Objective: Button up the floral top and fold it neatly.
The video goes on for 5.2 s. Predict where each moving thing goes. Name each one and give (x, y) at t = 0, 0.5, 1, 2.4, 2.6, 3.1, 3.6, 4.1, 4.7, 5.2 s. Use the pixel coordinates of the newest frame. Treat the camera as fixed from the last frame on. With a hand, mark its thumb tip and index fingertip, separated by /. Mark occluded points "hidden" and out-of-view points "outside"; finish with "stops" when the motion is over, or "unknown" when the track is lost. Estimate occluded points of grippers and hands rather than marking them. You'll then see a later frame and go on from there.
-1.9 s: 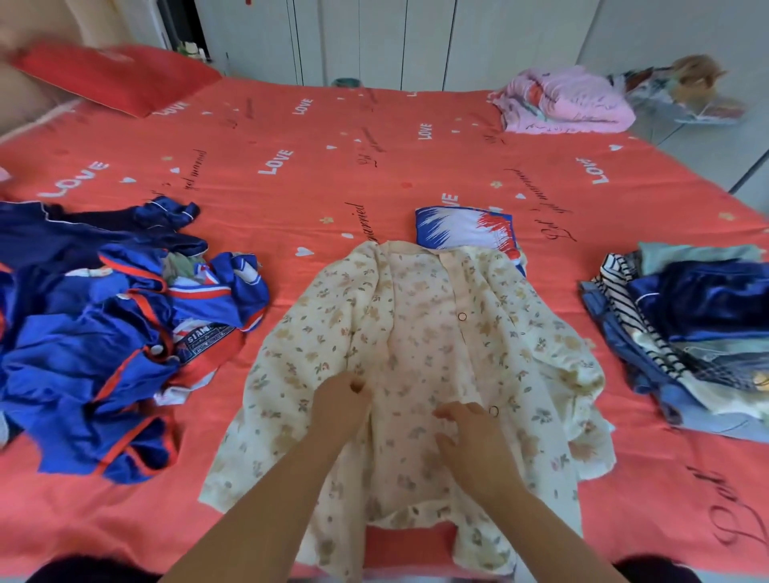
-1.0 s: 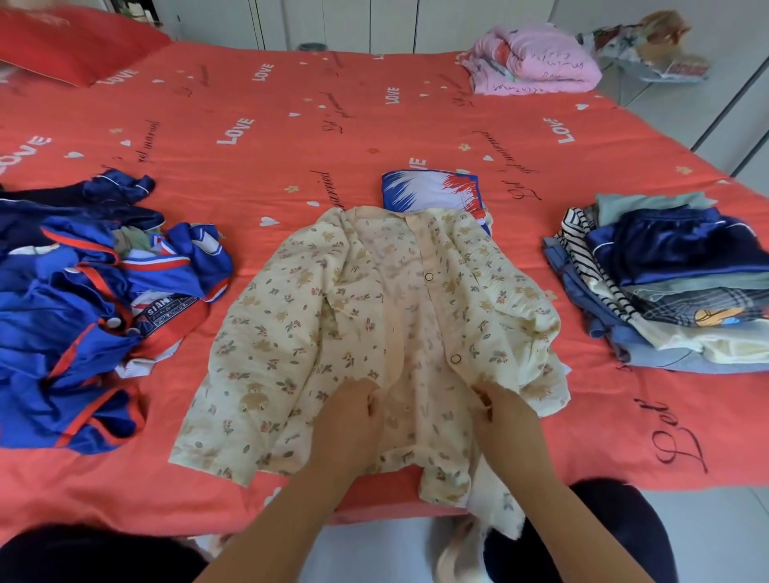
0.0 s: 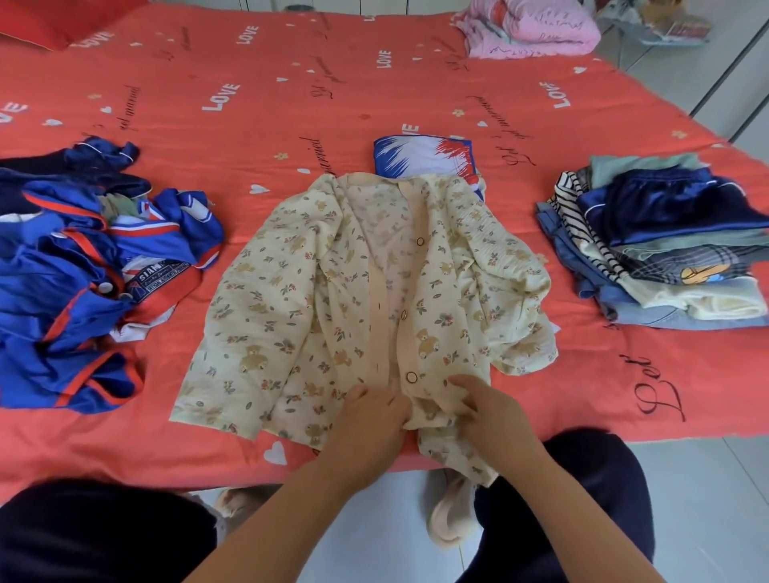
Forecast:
left hand: (396, 432)/(398, 437) (384, 480)/(403, 480) (390, 367)/(372, 363) (389, 375)/(388, 373) (395, 383)/(392, 382) (388, 379)/(385, 379) (382, 347)/(382, 355) (391, 324)/(379, 321) (384, 306)/(389, 304) (390, 313)/(392, 305)
right hand: (465, 411)/(448, 370) (447, 416)/(456, 441) (408, 384)/(403, 381) (387, 382)/(385, 386) (389, 381)/(392, 387) (385, 374)/(385, 369) (413, 337)/(403, 334) (406, 325)/(408, 319) (395, 309)/(397, 309) (402, 321)/(395, 320)

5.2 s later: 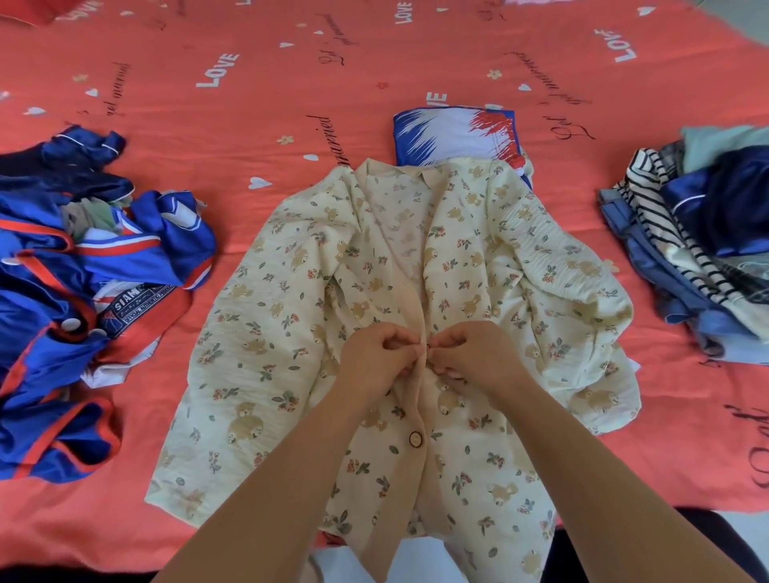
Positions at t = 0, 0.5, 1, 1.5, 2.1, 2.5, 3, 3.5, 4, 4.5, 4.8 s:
left hand: (418, 348)/(421, 340) (426, 352)/(416, 346) (416, 350)/(414, 348) (415, 341)/(416, 348) (414, 352)/(414, 355) (418, 261)/(395, 261) (392, 273)/(371, 261) (438, 306)/(412, 283) (402, 281)/(409, 280) (409, 288)/(417, 289) (416, 286)/(416, 294)
right hand: (433, 359)/(425, 358) (422, 357)/(418, 357) (419, 351)/(419, 354) (412, 350)/(420, 358) (429, 348)/(424, 347) (436, 260)/(450, 231) (519, 258)/(497, 240) (448, 310)/(465, 271) (483, 261)/(466, 242) (469, 310)/(469, 297) (467, 305)/(466, 300)

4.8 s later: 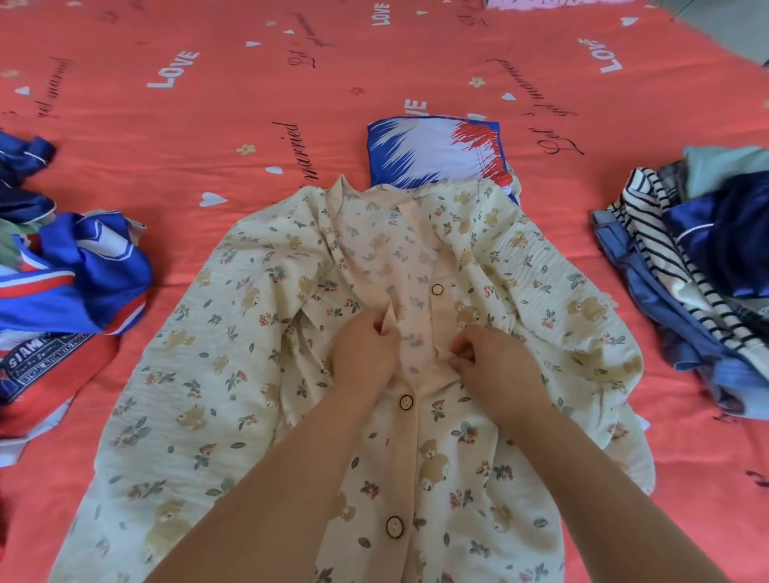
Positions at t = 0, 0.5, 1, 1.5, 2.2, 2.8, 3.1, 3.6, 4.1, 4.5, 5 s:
cream floral button-up top: (394, 388) (396, 388) (398, 381) (396, 361) (390, 333) (388, 323) (389, 322) (389, 325) (392, 324) (392, 329) (391, 366)
left hand: (391, 326)/(392, 336) (394, 320)/(399, 317) (403, 281)/(377, 272) (389, 265)/(396, 268) (393, 270)/(397, 262) (397, 271)/(399, 263) (394, 259)/(399, 281) (404, 270)/(402, 267) (404, 273)/(406, 273) (398, 269)/(400, 267) (390, 274)/(386, 258)
right hand: (451, 349)/(450, 341) (459, 343)/(445, 339) (446, 289)/(441, 286) (396, 271)/(391, 273) (403, 272)/(400, 269) (398, 269)/(398, 265) (398, 271)/(398, 268) (400, 271)/(395, 266) (398, 267)/(394, 268) (402, 270)/(406, 265) (398, 277)/(397, 260)

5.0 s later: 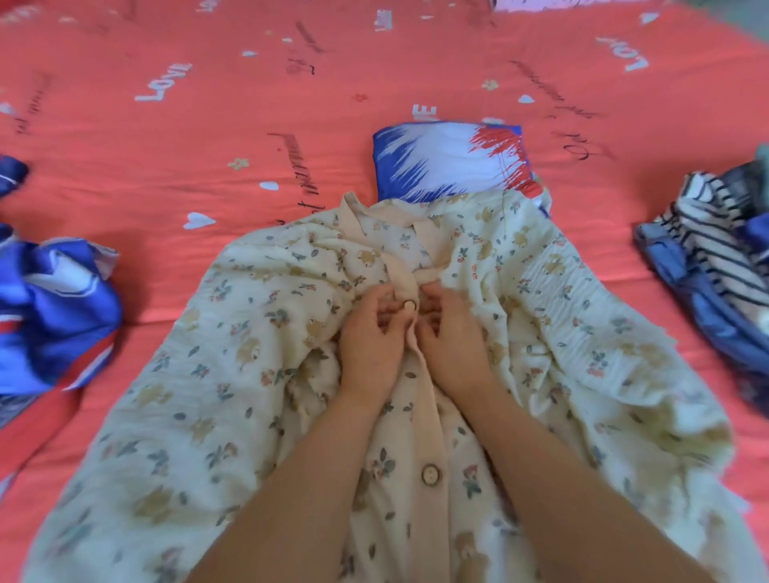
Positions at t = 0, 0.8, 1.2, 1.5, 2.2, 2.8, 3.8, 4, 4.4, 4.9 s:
cream floral button-up top: (408, 421) (422, 546) (426, 545) outside (381, 539) (379, 537) (416, 546) (408, 538) (444, 487) (489, 493)
left hand: (404, 304)/(399, 284) outside/(315, 556) outside/(500, 569) outside (227, 519)/(243, 475) (311, 537)/(323, 473) (582, 494)/(577, 461) (585, 398)/(588, 341) (576, 308)/(576, 303) (624, 269)/(608, 268)
right hand: (414, 308)/(413, 287) outside outside unknown

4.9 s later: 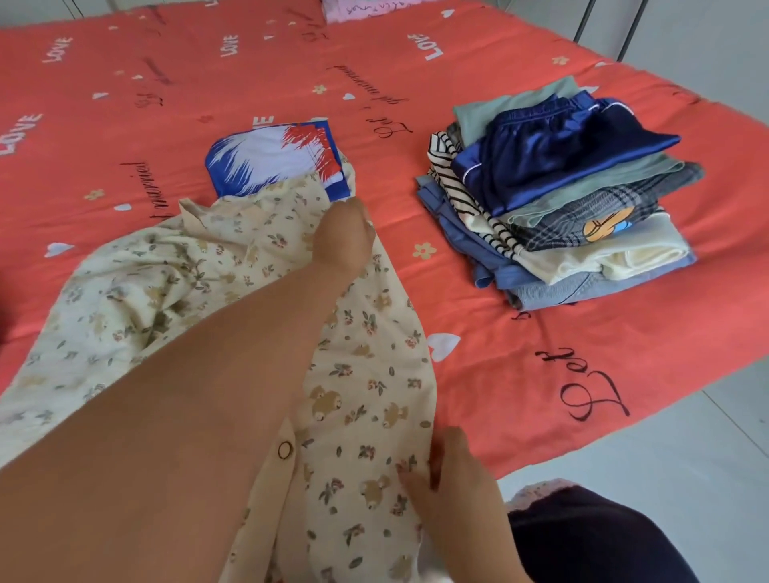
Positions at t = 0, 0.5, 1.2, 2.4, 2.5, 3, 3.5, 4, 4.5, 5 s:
cream floral button-up top: (270, 367) (294, 369) (271, 397) (225, 411) (229, 409) (212, 403) (193, 404) (195, 424) (194, 443) (197, 439)
left hand: (360, 211)/(359, 214) (379, 267)/(380, 237) (237, 481)/(226, 454) (113, 446)/(37, 398) (85, 473)/(15, 432) outside outside outside/(28, 507) outside outside
right hand: (402, 457)/(428, 439) (469, 459)/(482, 440) (383, 480)/(360, 455) (193, 453)/(205, 430) (185, 452)/(186, 437) (93, 555)/(95, 477) (114, 505)/(98, 482) (126, 528)/(115, 496) (204, 563)/(205, 541) (374, 525)/(378, 468)

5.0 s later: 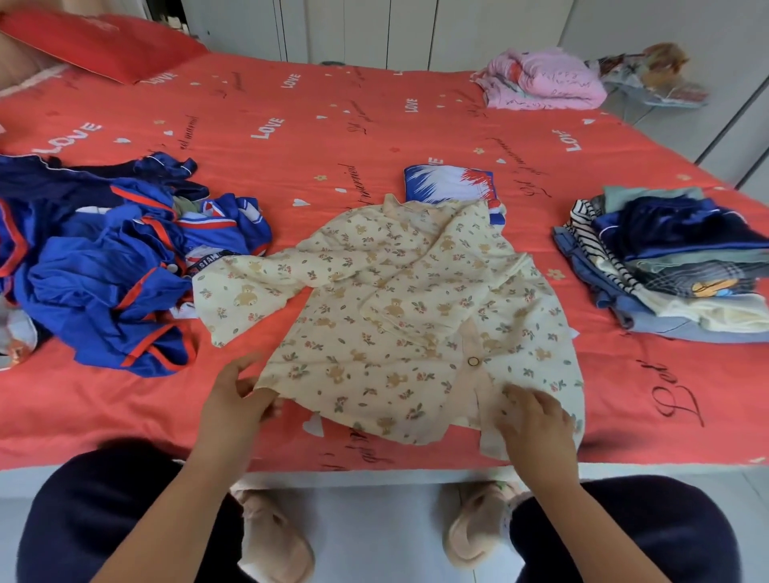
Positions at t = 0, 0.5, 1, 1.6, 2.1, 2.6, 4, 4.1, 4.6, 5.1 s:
cream floral button-up top: (427, 319) (428, 327) (443, 334) (435, 344) (426, 332) (426, 306) (427, 321) (429, 323) (429, 327) (432, 321)
left hand: (269, 389)/(263, 355) (250, 382)/(269, 368) (242, 383)/(245, 379) (338, 355)/(339, 340) (311, 289)/(315, 301) (247, 204)/(259, 198) (313, 263)/(326, 255) (320, 279)/(324, 254) (352, 286)/(340, 270) (359, 290)/(360, 246)
right hand: (500, 426)/(509, 393) (551, 405)/(560, 412) (621, 394)/(642, 397) (462, 380)/(461, 348) (403, 319)/(397, 302) (391, 321)/(386, 318) (535, 346)/(534, 346) (542, 364)/(528, 350) (537, 347)/(550, 325) (432, 281)/(436, 259)

